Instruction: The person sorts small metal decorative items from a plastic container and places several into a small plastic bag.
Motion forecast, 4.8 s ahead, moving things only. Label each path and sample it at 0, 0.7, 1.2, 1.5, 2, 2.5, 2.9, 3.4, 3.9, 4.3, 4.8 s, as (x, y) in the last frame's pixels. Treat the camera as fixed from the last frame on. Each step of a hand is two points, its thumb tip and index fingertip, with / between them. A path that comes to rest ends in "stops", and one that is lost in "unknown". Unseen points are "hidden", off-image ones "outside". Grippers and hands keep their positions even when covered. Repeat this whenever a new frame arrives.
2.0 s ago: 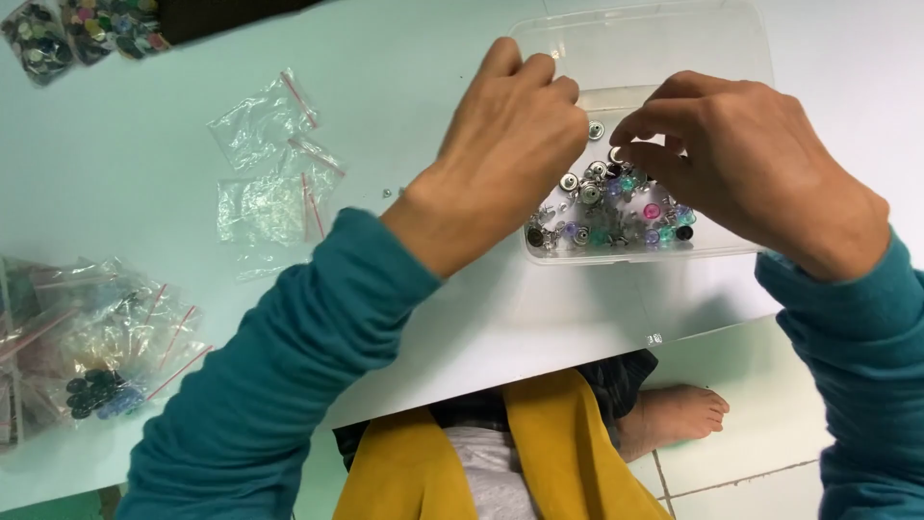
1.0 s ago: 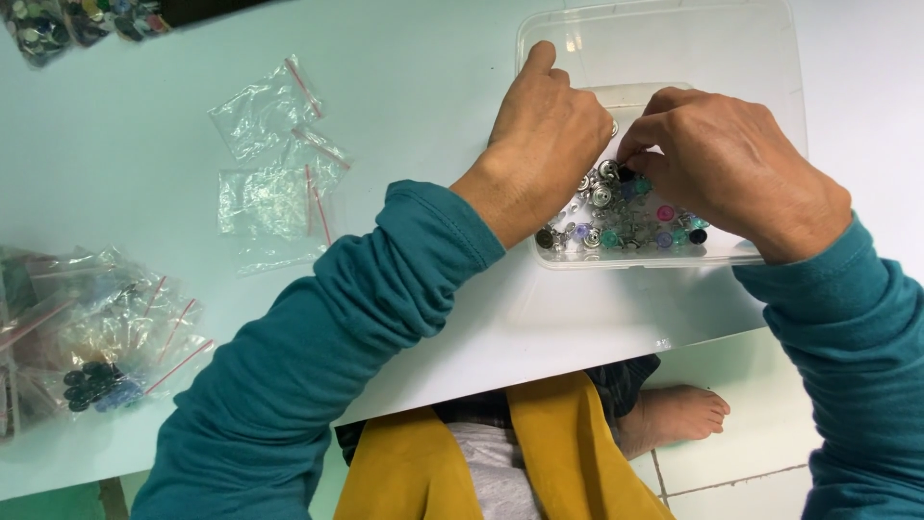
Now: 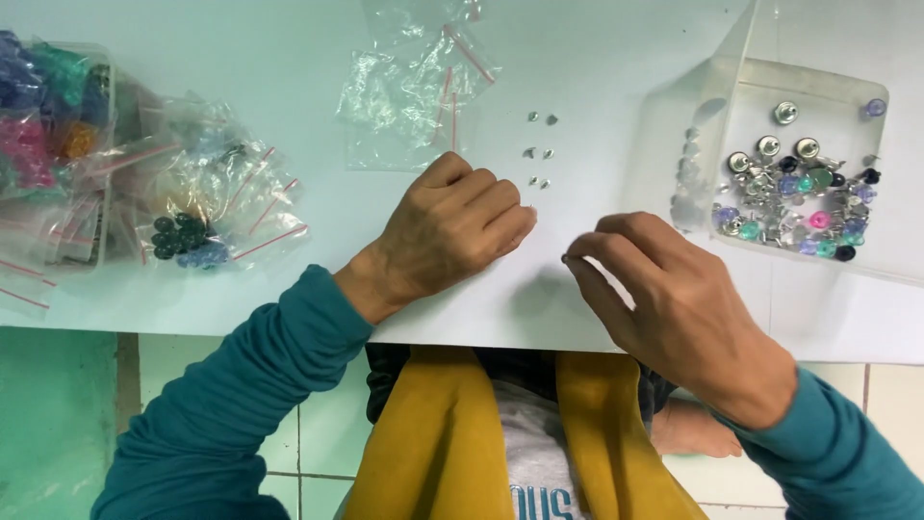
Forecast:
small silver stud: (564, 259) (545, 208) hidden hidden hidden hidden hidden (540, 210) stops
small silver stud: hidden hidden hidden hidden hidden hidden hidden (633, 110) (554, 92) (550, 93) (545, 95)
left hand: (518, 187)/(492, 229) (525, 198)/(496, 225) (620, 173)/(601, 172) (773, 104)/(759, 136) (748, 139)/(733, 166) (742, 128)/(729, 155) (755, 115)/(736, 134) (579, 40)/(565, 67) (511, 69)/(512, 91) (697, 53)/(698, 43) (747, 128)/(742, 125)
right hand: (577, 263)/(574, 249) (554, 204)/(557, 197) (646, 270)/(649, 248) (784, 178)/(799, 188) (744, 182)/(789, 207) (759, 169)/(788, 192) (777, 145)/(788, 157) (641, 112)/(638, 102) (568, 97)/(552, 83) (790, 63)/(788, 52) (753, 167)/(778, 184)

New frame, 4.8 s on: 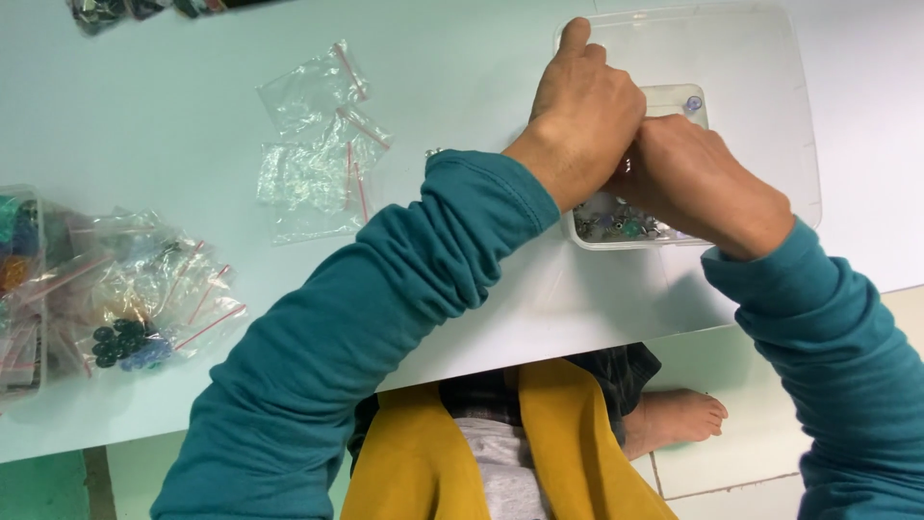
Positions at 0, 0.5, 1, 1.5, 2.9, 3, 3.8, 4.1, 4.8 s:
small silver stud: hidden hidden hidden (563, 191) (459, 260) stops
left hand: (601, 142)/(598, 140) (572, 139)/(575, 147) (576, 126)/(574, 142) (520, 154)/(507, 164) (417, 277)/(420, 255) (417, 277)/(420, 255) (405, 266)/(407, 245) (410, 270)/(406, 249) (397, 243)/(400, 230)
right hand: (609, 173)/(631, 182) (573, 170)/(616, 188) (603, 154)/(633, 173) (571, 193)/(574, 194) (463, 268)/(455, 255) (465, 267)/(458, 254) (469, 262)/(470, 251) (479, 270)/(478, 260) (478, 312)/(464, 300)

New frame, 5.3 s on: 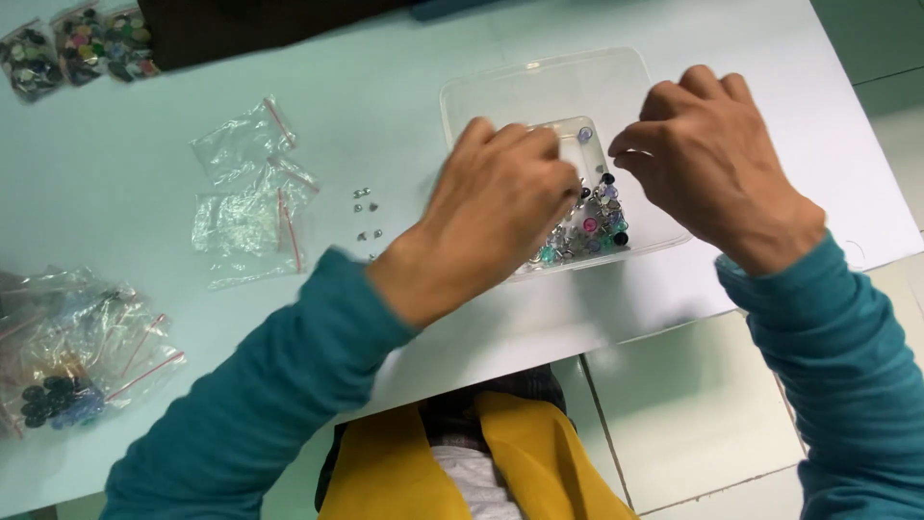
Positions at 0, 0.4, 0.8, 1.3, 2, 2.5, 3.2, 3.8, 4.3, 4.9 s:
small clear zip bag with red seal: (244, 140) (244, 140) (244, 140) (244, 140) (244, 140) (247, 135) (271, 148) (284, 182) (306, 188) (310, 206)
small silver stud: hidden hidden hidden (385, 191) (349, 178) (323, 186) (277, 199) hidden hidden hidden
small silver stud: hidden hidden hidden (362, 100) (355, 177) stops
left hand: (568, 189)/(550, 207) (570, 146)/(583, 159) (571, 140)/(584, 154) (344, 98)/(335, 118) (344, 179)/(337, 172) (301, 204)/(294, 189) (235, 176)/(194, 127) (262, 171)/(252, 180) (277, 177)/(267, 200) (330, 217)/(296, 169)
right hand: (619, 159)/(617, 149) (624, 124)/(638, 148) (624, 126)/(634, 149) (404, 178)/(410, 169) (366, 168)/(368, 168) (272, 135)/(290, 113) (298, 120)/(300, 119) (299, 184)/(296, 164) (313, 204)/(309, 204) (319, 204)/(313, 208)

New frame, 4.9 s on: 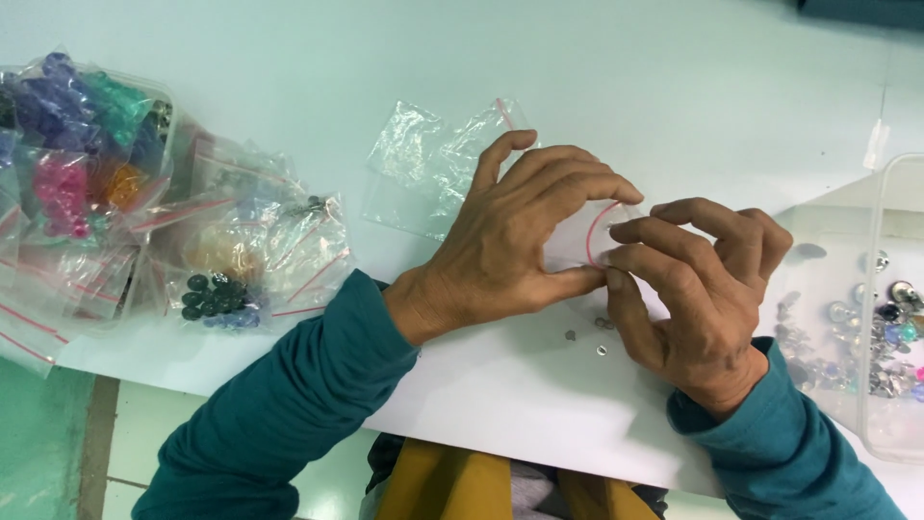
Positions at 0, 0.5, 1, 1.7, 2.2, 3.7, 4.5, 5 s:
small silver stud: (617, 203) (617, 203) (617, 203) (617, 203) (617, 203) (646, 197) hidden hidden
right hand: (627, 253)/(616, 254) (661, 199)/(657, 184) (643, 206)/(645, 200) (663, 204)/(662, 198) (670, 210)/(668, 194) (664, 197)/(661, 186) (639, 226)/(641, 209) (638, 204)/(632, 193)

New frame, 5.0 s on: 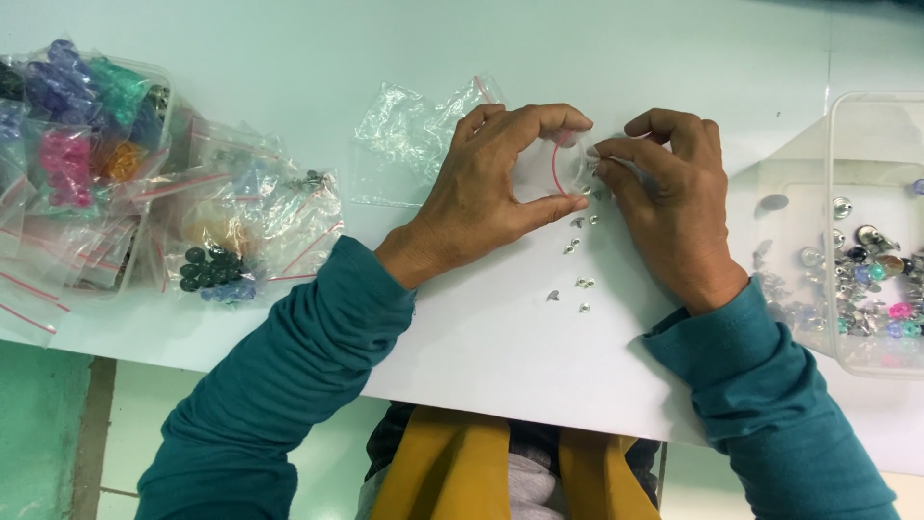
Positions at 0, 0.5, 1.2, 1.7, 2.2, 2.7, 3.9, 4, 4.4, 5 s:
small clear zip bag with red seal: (552, 165) (557, 174) (549, 141) (559, 179) (548, 139) (557, 169) (554, 154) (558, 167) (565, 179) (547, 149)
left hand: (586, 208)/(582, 130) (586, 217)/(585, 139) (589, 181)/(566, 102) (596, 221)/(584, 147) (592, 184)/(562, 101) (601, 211)/(581, 130) (597, 202)/(569, 116) (601, 216)/(580, 127) (606, 227)/(591, 142) (595, 189)/(565, 110)
right hand: (607, 162)/(600, 151) (632, 146)/(626, 138) (597, 170)/(601, 158) (625, 148)/(630, 142) (613, 161)/(615, 153) (602, 183)/(605, 169) (595, 185)/(609, 174) (605, 176)/(619, 162) (618, 173)/(620, 158) (603, 227)/(600, 204)

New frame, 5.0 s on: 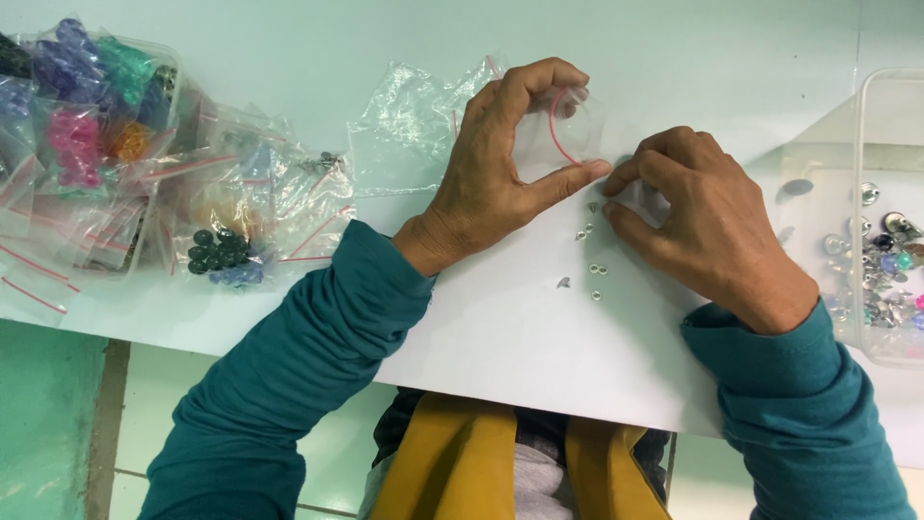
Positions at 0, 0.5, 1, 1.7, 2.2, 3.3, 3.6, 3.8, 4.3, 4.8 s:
small clear zip bag with red seal: (559, 127) (585, 166) (568, 134) (580, 163) (550, 108) (582, 165) (574, 149) (562, 127) (578, 156) (560, 127)
small silver stud: (606, 207) (633, 157) hidden hidden hidden hidden hidden hidden hidden hidden
small silver stud: (592, 207) (592, 207) (592, 207) (641, 148) hidden hidden hidden hidden hidden hidden
small silver stud: (588, 228) (588, 228) (588, 228) (588, 228) (588, 228) (621, 164) hidden hidden hidden hidden
small silver stud: (580, 234) (580, 234) (580, 234) (580, 234) (580, 234) (580, 234) (580, 234) (596, 227) (634, 180) hidden
left hand: (608, 169)/(579, 85) (622, 215)/(611, 129) (614, 176)/(587, 89) (618, 211)/(606, 122) (603, 152)/(563, 62) (617, 217)/(609, 129) (614, 193)/(595, 108) (610, 171)/(582, 83) (616, 206)/(601, 117) (611, 174)/(582, 83)
right hand: (615, 211)/(612, 188) (643, 154)/(649, 150) (611, 190)/(618, 171) (645, 146)/(659, 148) (602, 209)/(604, 187) (626, 160)/(638, 159) (642, 148)/(654, 150) (596, 228)/(598, 199) (629, 173)/(642, 163) (607, 201)/(619, 191)

